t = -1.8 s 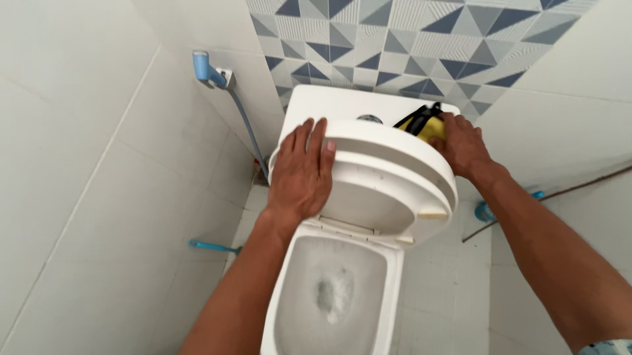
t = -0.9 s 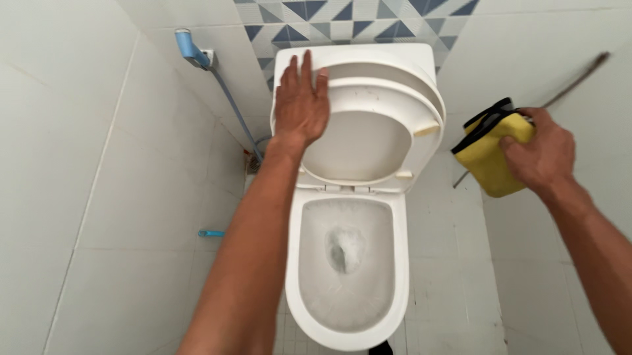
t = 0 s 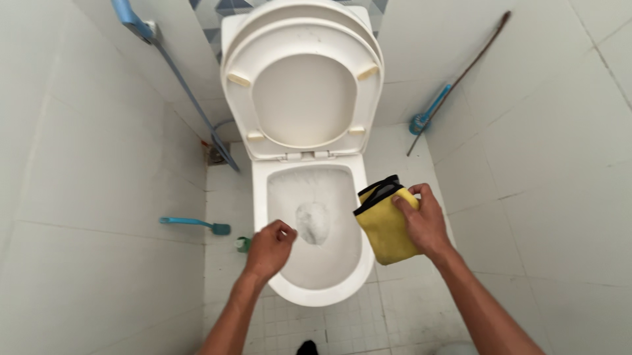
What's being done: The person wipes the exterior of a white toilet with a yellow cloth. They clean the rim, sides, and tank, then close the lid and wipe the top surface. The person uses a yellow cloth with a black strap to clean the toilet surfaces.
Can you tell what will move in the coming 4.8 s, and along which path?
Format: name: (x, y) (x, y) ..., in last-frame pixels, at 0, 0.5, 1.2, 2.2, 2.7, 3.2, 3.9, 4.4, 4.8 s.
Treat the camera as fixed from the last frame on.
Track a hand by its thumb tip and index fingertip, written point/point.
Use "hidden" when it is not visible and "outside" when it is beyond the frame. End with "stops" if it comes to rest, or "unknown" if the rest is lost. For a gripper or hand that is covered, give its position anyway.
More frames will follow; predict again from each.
yellow cloth with black trim: (388, 222) (387, 286) (366, 324) (388, 272) (368, 253) (368, 244) (364, 192) (355, 169) (360, 191)
left hand: (294, 234)/(293, 239) (382, 285)/(379, 278) (354, 296)/(354, 298) (270, 291)/(264, 278) (269, 274)/(260, 252) (272, 265)/(263, 250) (282, 259)/(264, 247) stops
right hand: (396, 196)/(406, 194) (408, 276)/(408, 270) (382, 326)/(382, 302) (397, 260)/(400, 251) (356, 267)/(367, 248) (357, 260)/(367, 238) (359, 205)/(365, 185) (352, 181)/(357, 164) (357, 205)/(363, 187)

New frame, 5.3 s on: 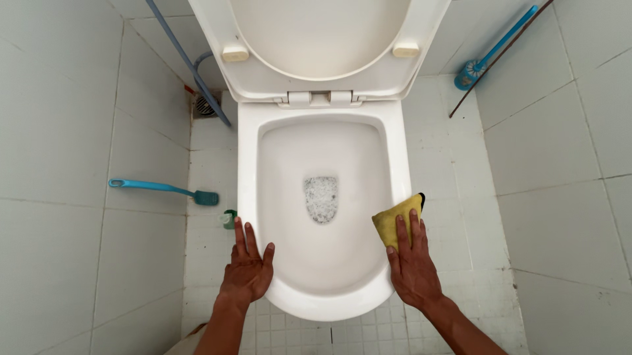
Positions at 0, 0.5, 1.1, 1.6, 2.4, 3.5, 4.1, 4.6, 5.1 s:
yellow cloth with black trim: (399, 223) (394, 146) (393, 129) (399, 222) (351, 312) (262, 260) (274, 273) (256, 240) (249, 183)
left hand: (270, 245)/(245, 225) (272, 244)/(246, 223) (270, 243)/(246, 224) (269, 246)/(245, 222) (322, 334)/(316, 306) (267, 248)/(236, 230) (283, 268)/(242, 258) (262, 233)/(231, 219) (260, 181)/(231, 158)
right hand: (392, 246)/(402, 216) (386, 165)/(397, 137) (384, 149)/(395, 124) (385, 247)/(399, 216) (344, 329)/(345, 295) (406, 236)/(421, 219) (388, 220)/(412, 197) (386, 214)/(410, 194) (386, 214)/(411, 195)

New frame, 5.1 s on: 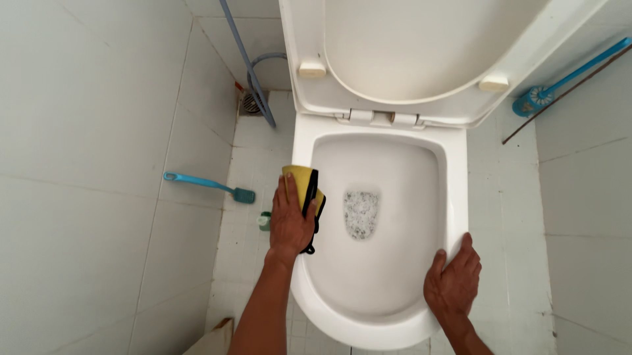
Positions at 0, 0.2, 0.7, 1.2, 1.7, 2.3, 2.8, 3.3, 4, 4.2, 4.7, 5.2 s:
yellow cloth with black trim: (302, 201) (302, 175) (307, 156) (299, 225) (306, 149) (300, 170) (299, 271) (307, 290) (308, 162) (307, 143) (297, 174) (307, 152)
left hand: (313, 201)/(287, 174) (318, 177)/(297, 148) (328, 174)/(299, 130) (313, 244)/(291, 204) (321, 165)/(306, 125) (306, 174)/(286, 151) (316, 278)/(288, 249) (326, 297)/(298, 268) (324, 176)/(310, 139) (324, 149)/(304, 118) (308, 176)/(279, 156) (322, 165)/(311, 129)

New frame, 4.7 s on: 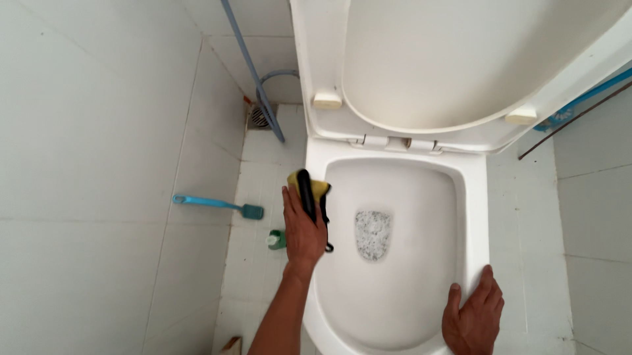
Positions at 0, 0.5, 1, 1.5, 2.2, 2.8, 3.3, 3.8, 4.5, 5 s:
yellow cloth with black trim: (309, 204) (319, 179) (316, 176) (316, 204) (319, 169) (317, 184) (318, 203) (319, 321) outside outside
left hand: (321, 206)/(290, 185) (335, 194)/(324, 157) (327, 179)/(299, 158) (334, 220)/(320, 178) (332, 169)/(308, 142) (338, 195)/(323, 157) (324, 206)/(302, 179) (336, 325)/(307, 293) (308, 351)/(329, 341) (302, 335)/(283, 313)
right hand: (454, 289)/(491, 271) (454, 289)/(491, 272) (455, 289)/(492, 273) (456, 289)/(493, 273) (455, 288)/(492, 271) (455, 287)/(492, 269) (456, 289)/(492, 270) (456, 295)/(494, 277) outside outside

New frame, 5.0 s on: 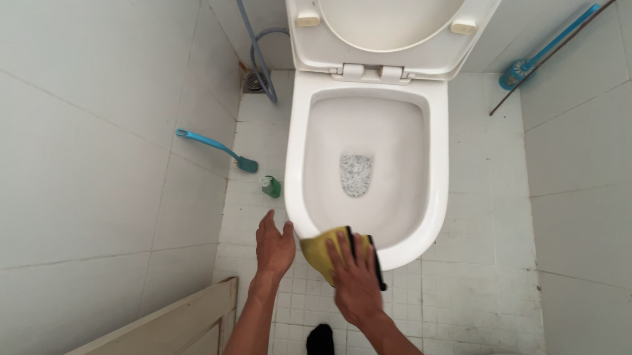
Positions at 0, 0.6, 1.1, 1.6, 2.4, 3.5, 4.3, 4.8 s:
yellow cloth with black trim: (342, 257) (420, 215) (426, 125) (425, 118) (399, 242) outside outside (531, 1)
white toilet seat ring: (391, 12) (391, 12) (391, 12) (391, 12) (391, 12) (391, 12) outside (389, 8)
left hand: (288, 222)/(272, 211) (308, 202)/(277, 192) (313, 199)/(279, 190) (313, 199)/(278, 190) (306, 204)/(280, 191) outside outside outside
right hand: (335, 273)/(331, 241) (415, 209)/(446, 189) (424, 113)/(442, 95) (418, 114)/(443, 88) (391, 237)/(435, 230) outside outside outside

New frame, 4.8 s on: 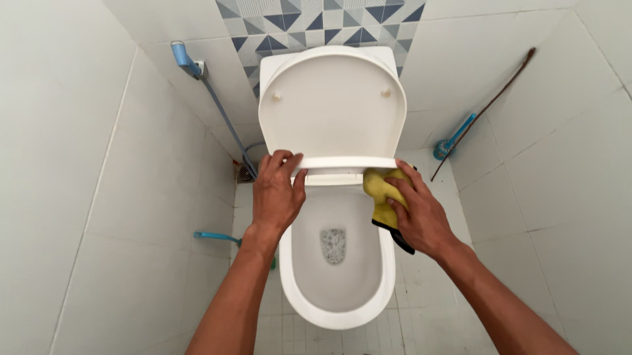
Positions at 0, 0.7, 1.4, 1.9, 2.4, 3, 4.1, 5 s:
yellow cloth with black trim: (389, 204) (402, 297) (391, 324) (385, 311) (381, 296) (375, 279) (375, 202) (382, 242)
white toilet seat ring: (334, 170) (337, 231) (334, 256) stops
left hand: (303, 172)/(300, 157) (306, 283)/(308, 267) (304, 329)/(318, 309) (309, 330)/(322, 308) (310, 329)/(322, 308) (329, 327)/(320, 303) (319, 298)/(286, 281) unknown
right hand: (389, 201)/(385, 181) (399, 296)/(393, 277) (394, 336)/(386, 318) (385, 300)/(388, 283) (374, 300)/(378, 275) (362, 291)/(369, 267) (363, 207)/(372, 189) (373, 253)/(374, 230)

